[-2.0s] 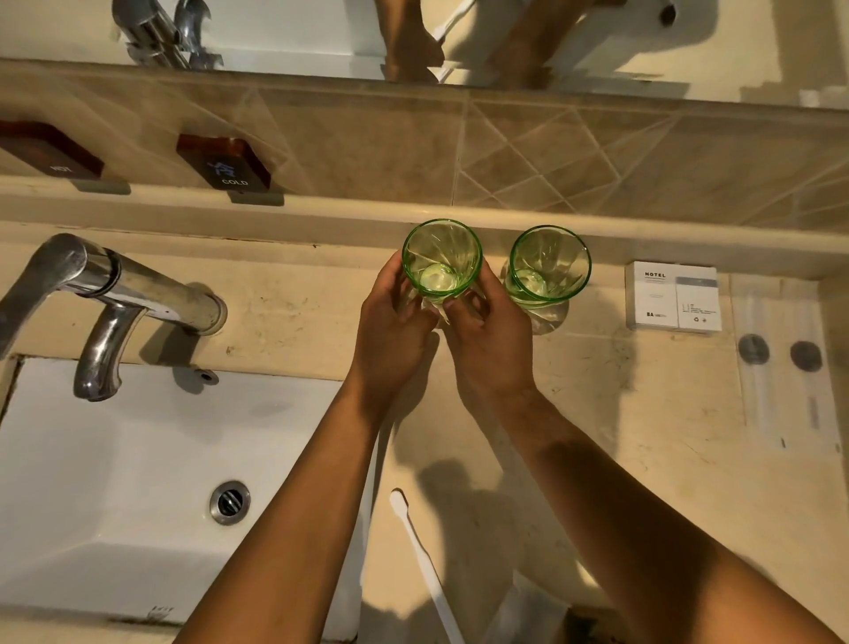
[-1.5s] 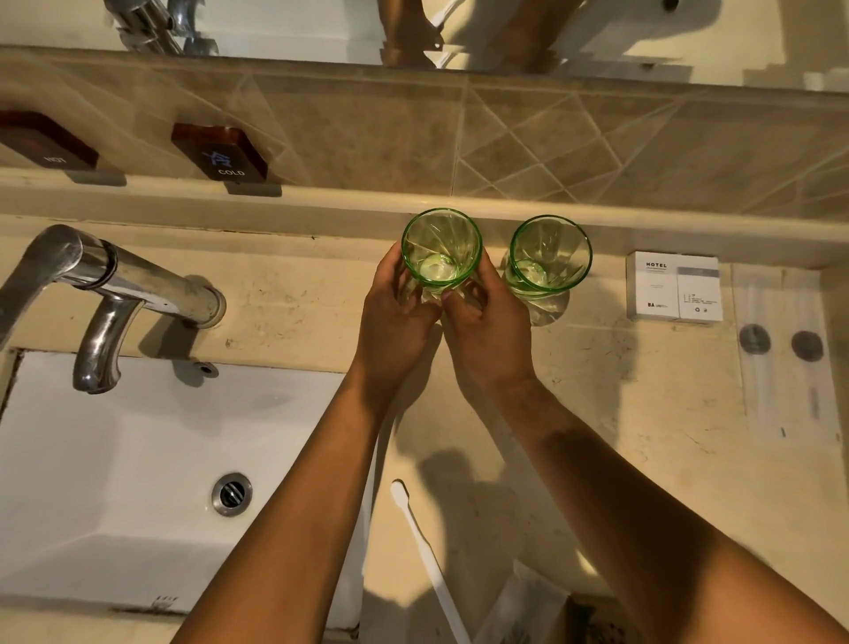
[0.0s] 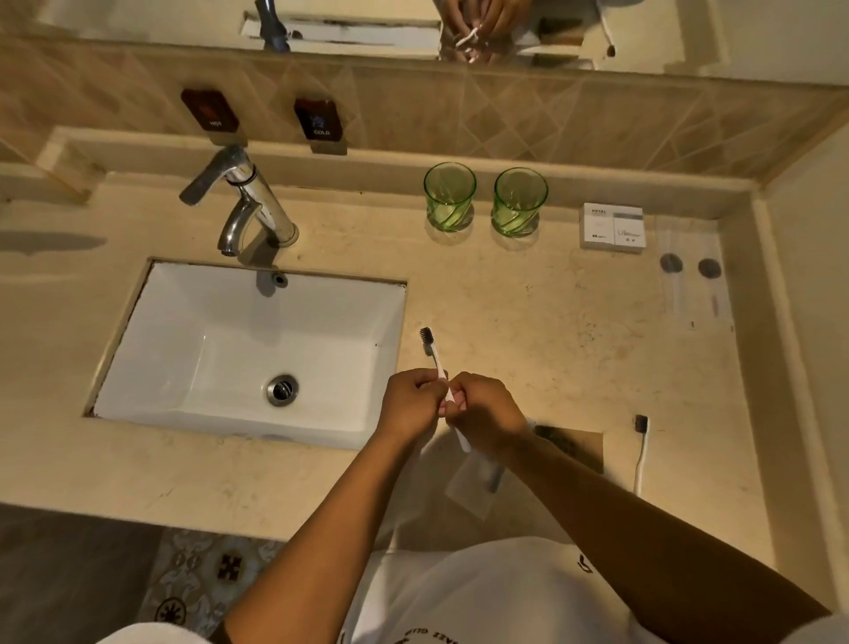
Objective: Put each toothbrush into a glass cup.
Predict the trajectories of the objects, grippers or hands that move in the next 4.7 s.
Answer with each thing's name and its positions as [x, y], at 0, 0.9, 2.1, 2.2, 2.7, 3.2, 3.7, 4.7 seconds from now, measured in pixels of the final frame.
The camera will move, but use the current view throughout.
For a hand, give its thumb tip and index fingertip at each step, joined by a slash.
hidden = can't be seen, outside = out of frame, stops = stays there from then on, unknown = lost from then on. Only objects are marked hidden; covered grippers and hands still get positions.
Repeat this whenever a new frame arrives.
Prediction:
white toothbrush with black bristles: [446, 389] [460, 150] [466, 164] [465, 166] [466, 168] [467, 166] [473, 170] [472, 170]
left hand: [439, 385]/[452, 396] [451, 141]/[466, 130] [404, 238]/[388, 218] [403, 237]/[388, 219] [402, 234]/[387, 217] [403, 234]/[387, 217] [402, 237]/[387, 217] [448, 276]/[434, 261]
right hand: [443, 402]/[450, 408] [454, 151]/[458, 146] [467, 156]/[466, 168] [465, 158]/[468, 168] [466, 155]/[466, 173] [467, 152]/[466, 167] [476, 154]/[472, 177] [586, 362]/[589, 356]

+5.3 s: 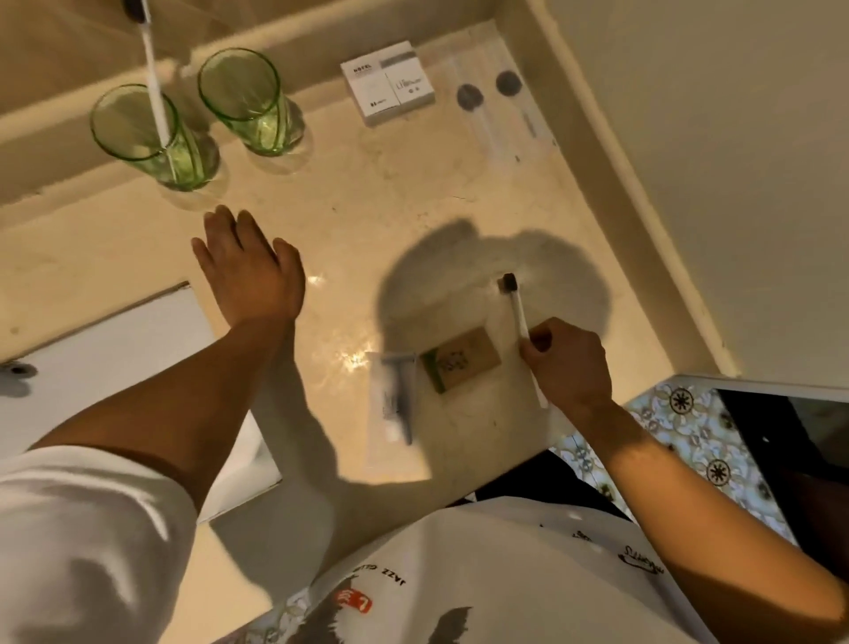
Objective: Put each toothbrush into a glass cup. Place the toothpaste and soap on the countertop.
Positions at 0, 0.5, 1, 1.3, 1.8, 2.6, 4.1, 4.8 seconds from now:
white toothbrush with black bristles: [525, 340] [375, 199] outside outside [232, 29] [255, 37] [262, 59] [262, 59]
toothpaste in translucent packet: [395, 412] [395, 412] [395, 412] [395, 412] [395, 412] [395, 412] [388, 412] [353, 198]
right hand: [518, 337]/[526, 339] [385, 209]/[389, 214] outside outside/[238, 19] [247, 47]/[250, 54] [262, 51]/[268, 56] [380, 401]/[376, 361] [340, 150]/[336, 117]

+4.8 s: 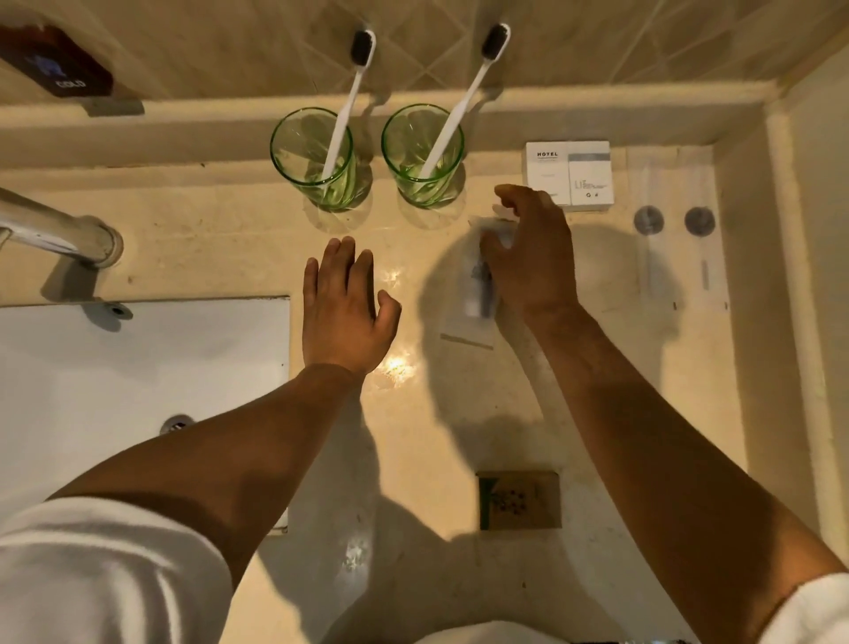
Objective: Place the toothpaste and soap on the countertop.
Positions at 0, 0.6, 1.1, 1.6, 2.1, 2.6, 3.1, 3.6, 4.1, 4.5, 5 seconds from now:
toothpaste in translucent packet: [480, 283] [488, 229] [485, 202] stops
brown and green soap box: [519, 499] [519, 499] [519, 499] [519, 499] [515, 498] [510, 494] [540, 243] [575, 162] stops
right hand: [489, 235]/[501, 200] [473, 263]/[494, 222] [479, 235]/[493, 198] [479, 250]/[492, 216] [496, 499]/[509, 441] [509, 529]/[498, 469] [523, 271]/[534, 223] [567, 180]/[568, 133] [568, 182]/[564, 144] [576, 176]/[579, 149] [587, 174]/[583, 159]

